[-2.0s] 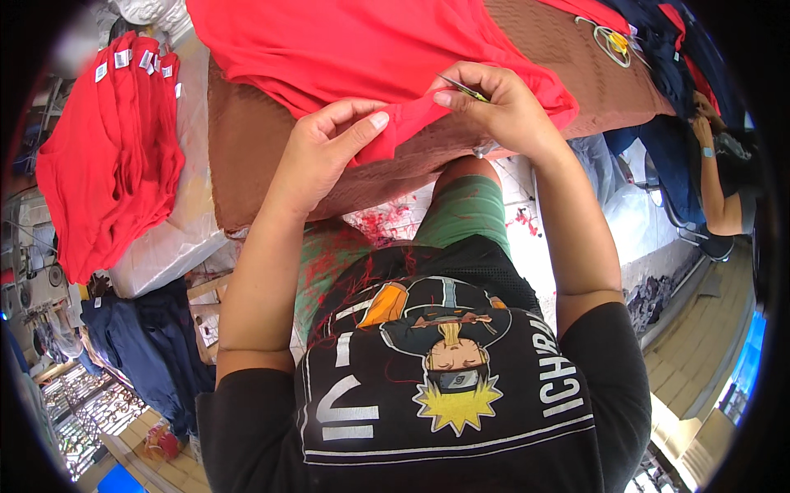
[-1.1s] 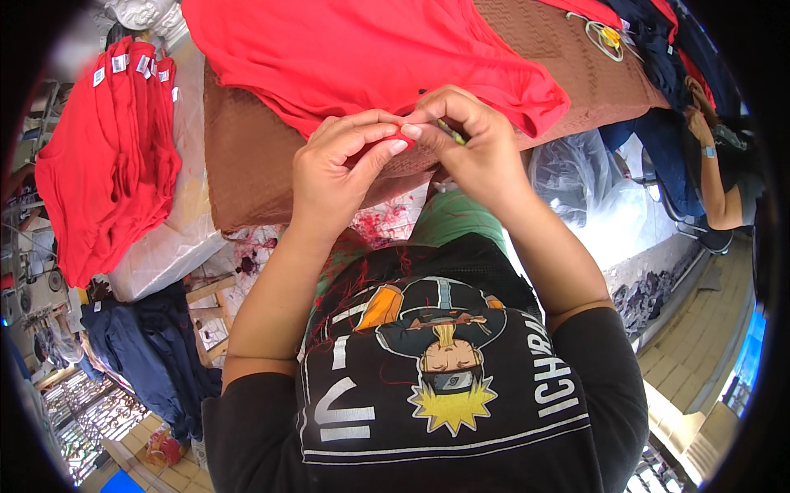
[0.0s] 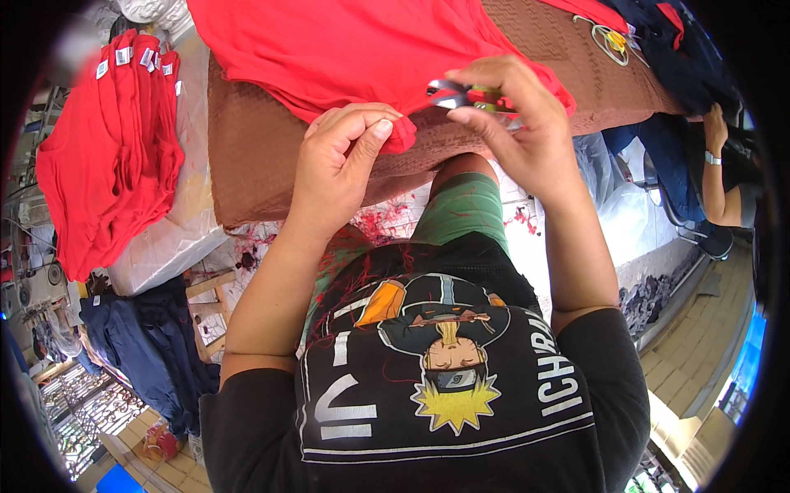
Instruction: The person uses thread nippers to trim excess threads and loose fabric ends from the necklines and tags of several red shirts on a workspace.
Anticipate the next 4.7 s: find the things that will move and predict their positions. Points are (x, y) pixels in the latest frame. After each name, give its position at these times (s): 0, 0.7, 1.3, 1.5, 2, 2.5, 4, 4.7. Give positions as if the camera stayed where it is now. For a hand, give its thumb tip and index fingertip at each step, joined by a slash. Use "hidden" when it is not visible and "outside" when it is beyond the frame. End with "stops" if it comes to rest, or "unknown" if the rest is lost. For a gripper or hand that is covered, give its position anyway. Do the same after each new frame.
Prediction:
red shirt: (364, 52) (366, 83) (366, 52) (365, 34) outside (434, 5) (465, 40) (464, 35)
thread nippers: (469, 97) (537, 102) (471, 151) (522, 117) (664, 52) (565, 106) (513, 137) (531, 131)
left hand: (393, 126)/(394, 129) outside (274, 96)/(289, 57) (265, 82)/(282, 51) (418, 66)/(415, 8) (378, 107)/(386, 82) (467, 114)/(499, 87) (491, 122)/(491, 114)
right hand: (457, 113)/(459, 81) (504, 92)/(510, 79) (473, 151)/(461, 121) (513, 113)/(502, 82) (662, 44)/(665, 33) (553, 102)/(549, 86) (487, 127)/(486, 121) (507, 130)/(502, 126)

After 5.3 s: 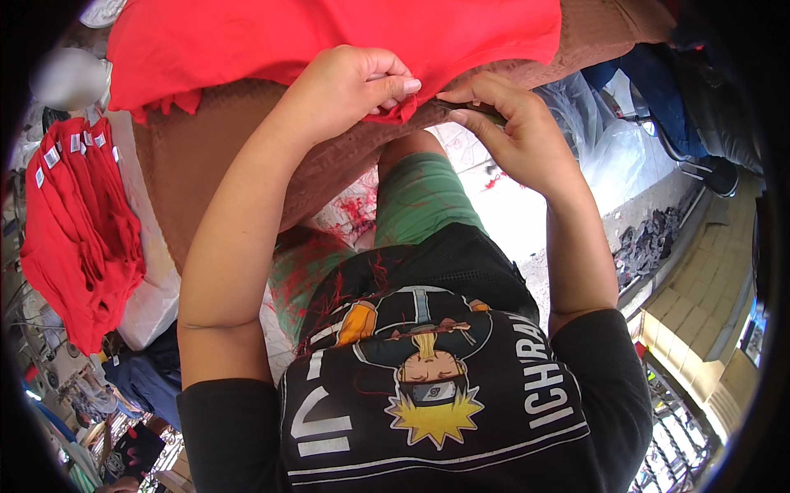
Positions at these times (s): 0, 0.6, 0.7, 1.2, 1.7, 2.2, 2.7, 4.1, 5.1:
red shirt: (333, 27) (332, 30) (332, 30) (333, 30) (361, 58) (327, 22) (317, 34) (312, 14) (253, 12)
thread nippers: (475, 110) (453, 106) (453, 106) (459, 105) (505, 76) (418, 96) (428, 109) (448, 82) hidden
left hand: (416, 84)/(408, 92) (419, 86)/(407, 89) (419, 86)/(406, 89) (422, 90)/(408, 85) (89, 120)/(217, 134) (314, 83)/(306, 59) (299, 121)/(293, 114) (262, 41)/(239, 21) (354, 170)/(347, 97)
right hand: (456, 116)/(450, 99) (444, 112)/(441, 94) (444, 112)/(440, 95) (449, 111)/(445, 97) (484, 86)/(480, 65) (394, 103)/(389, 72) (407, 116)/(406, 89) (429, 88)/(432, 62) (619, 483)/(586, 488)

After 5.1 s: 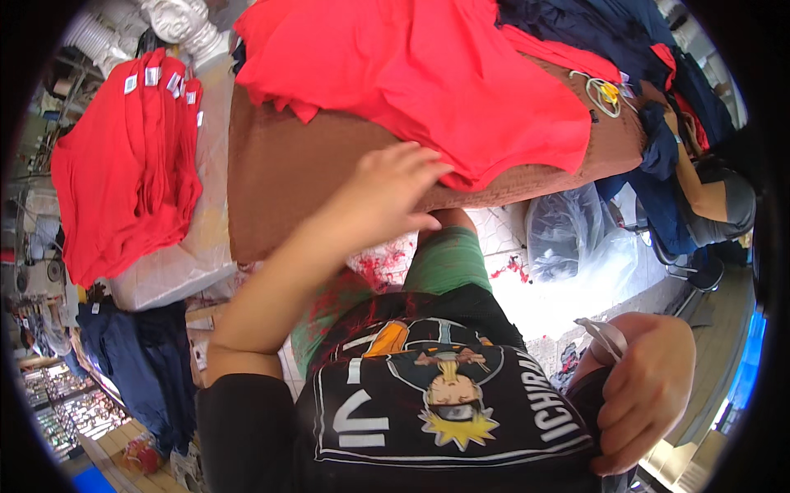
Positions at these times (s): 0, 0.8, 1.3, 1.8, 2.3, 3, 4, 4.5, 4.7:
red shirt: (420, 76) (420, 76) (420, 76) (420, 76) (423, 48) (109, 271) (383, 70) outside (196, 10)
left hand: (430, 219)/(444, 165) outside (411, 132)/(406, 118) (369, 160)/(377, 164) outside unknown
right hand: (622, 455)/(594, 462) (571, 102)/(571, 102) (573, 82)/(584, 73) (567, 113)/(572, 104) (612, 101)/(596, 98) unknown

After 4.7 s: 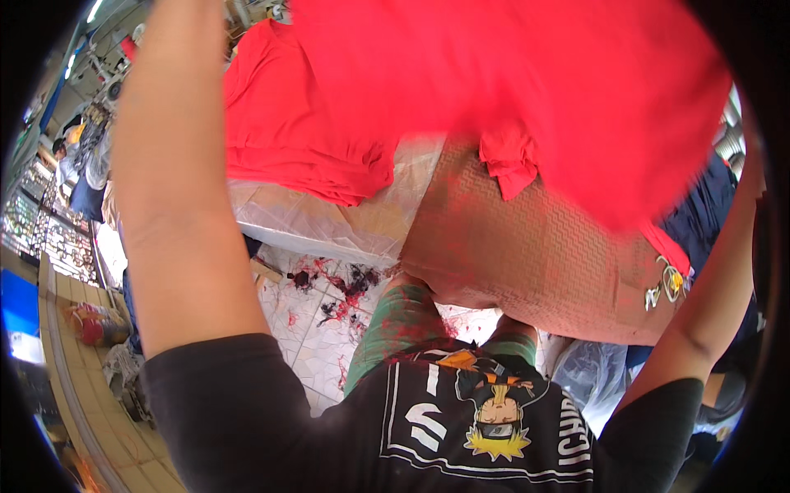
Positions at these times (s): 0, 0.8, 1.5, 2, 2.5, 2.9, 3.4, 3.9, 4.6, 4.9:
red shirt: (525, 74) (321, 88) stops
red shirt: hidden (577, 130) (603, 140) (540, 199) (564, 190) (498, 148) (515, 234) (525, 247) (529, 250) (544, 257)
thread nippers: (654, 293) (654, 293) (654, 293) (654, 293) (654, 293) (654, 293) (655, 288) (650, 288) (673, 309) (687, 298)
left hand: outside (421, 51)/(420, 49) (519, 135)/(525, 125) (463, 200)/(452, 191) (497, 112)/(496, 110) (512, 30)/(513, 32) (546, 66)/(542, 70) (546, 323)/(554, 319) (543, 319)/(551, 315) (575, 252)/(577, 246)
right hand: (716, 90)/(712, 81) (543, 264)/(542, 245) (640, 257)/(641, 252) (618, 242)/(621, 237) (519, 251)/(531, 238) (628, 318)/(643, 301) (651, 289)/(658, 287) (651, 292)/(656, 293) (678, 296)/(671, 292) (678, 295)/(675, 291)

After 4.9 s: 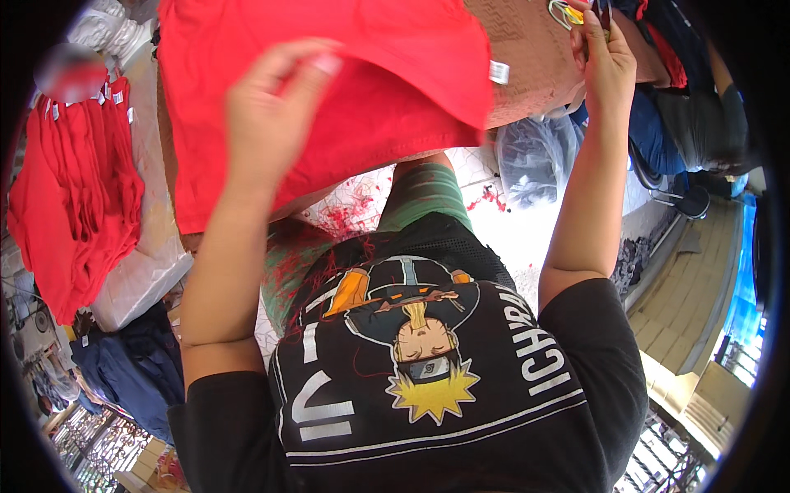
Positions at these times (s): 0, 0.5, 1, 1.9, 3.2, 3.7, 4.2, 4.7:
red shirt: (327, 92) (286, 100) (300, 88) (288, 111) (285, 109) (283, 108) (325, 122) (292, 98)
thread nippers: (601, 17) (453, 70) (439, 91) (420, 111) (407, 113) (396, 115) (428, 136) (463, 108)
left hand: (324, 64)/(327, 52) (367, 108)/(367, 88) (349, 153)/(342, 138) (378, 115)/(370, 109) (372, 136)/(360, 127) (364, 139)/(359, 130) (324, 101)/(328, 88) (394, 100)/(389, 82)
right hand: (582, 18)/(572, 14) (438, 75)/(428, 69) (424, 92)/(423, 79) (410, 115)/(406, 107) (400, 119)/(399, 107) (396, 125)/(393, 108) (423, 137)/(425, 119) (441, 106)/(449, 98)

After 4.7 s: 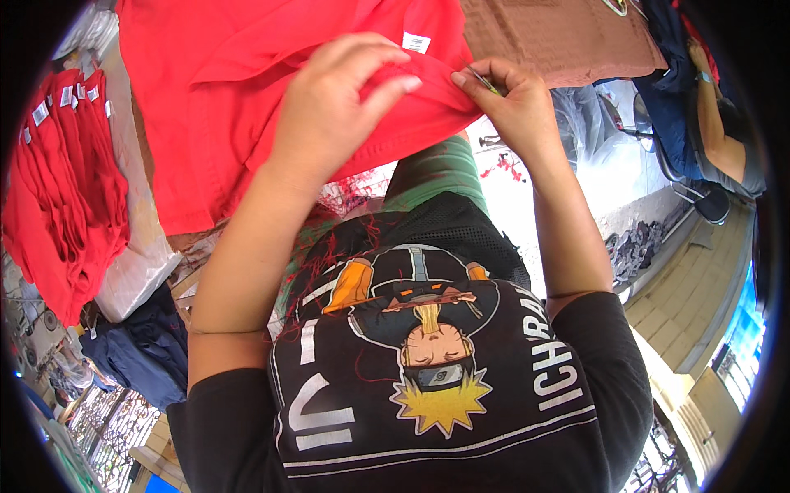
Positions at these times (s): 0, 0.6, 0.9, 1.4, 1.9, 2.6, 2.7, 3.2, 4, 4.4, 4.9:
red shirt: (272, 74) (286, 59) (268, 74) (270, 77) (265, 79) (351, 84) (351, 84) (351, 84) (351, 84) (278, 74) (260, 75)
thread nippers: (485, 83) (460, 75) (447, 73) (448, 70) (449, 72) (467, 47) (478, 42) (492, 52) (566, 34) (482, 1) outside
left hand: (400, 72)/(393, 49) (374, 122)/(370, 113) (388, 82)/(378, 60) (392, 76)/(392, 65) (386, 58)/(381, 49) (340, 111)/(331, 145) (340, 117)/(328, 113) (331, 222)/(327, 213) (357, 144)/(373, 116) (285, 92)/(256, 41) (216, 160)/(196, 123)
right hand: (458, 78)/(469, 68) (447, 79)/(449, 62) (433, 76)/(435, 62) (433, 74)/(437, 62) (434, 74)/(437, 62) (454, 51)/(456, 32) (465, 46)/(467, 30) (471, 58)/(472, 28) (532, 42)/(519, 24) (466, 7)/outside outside

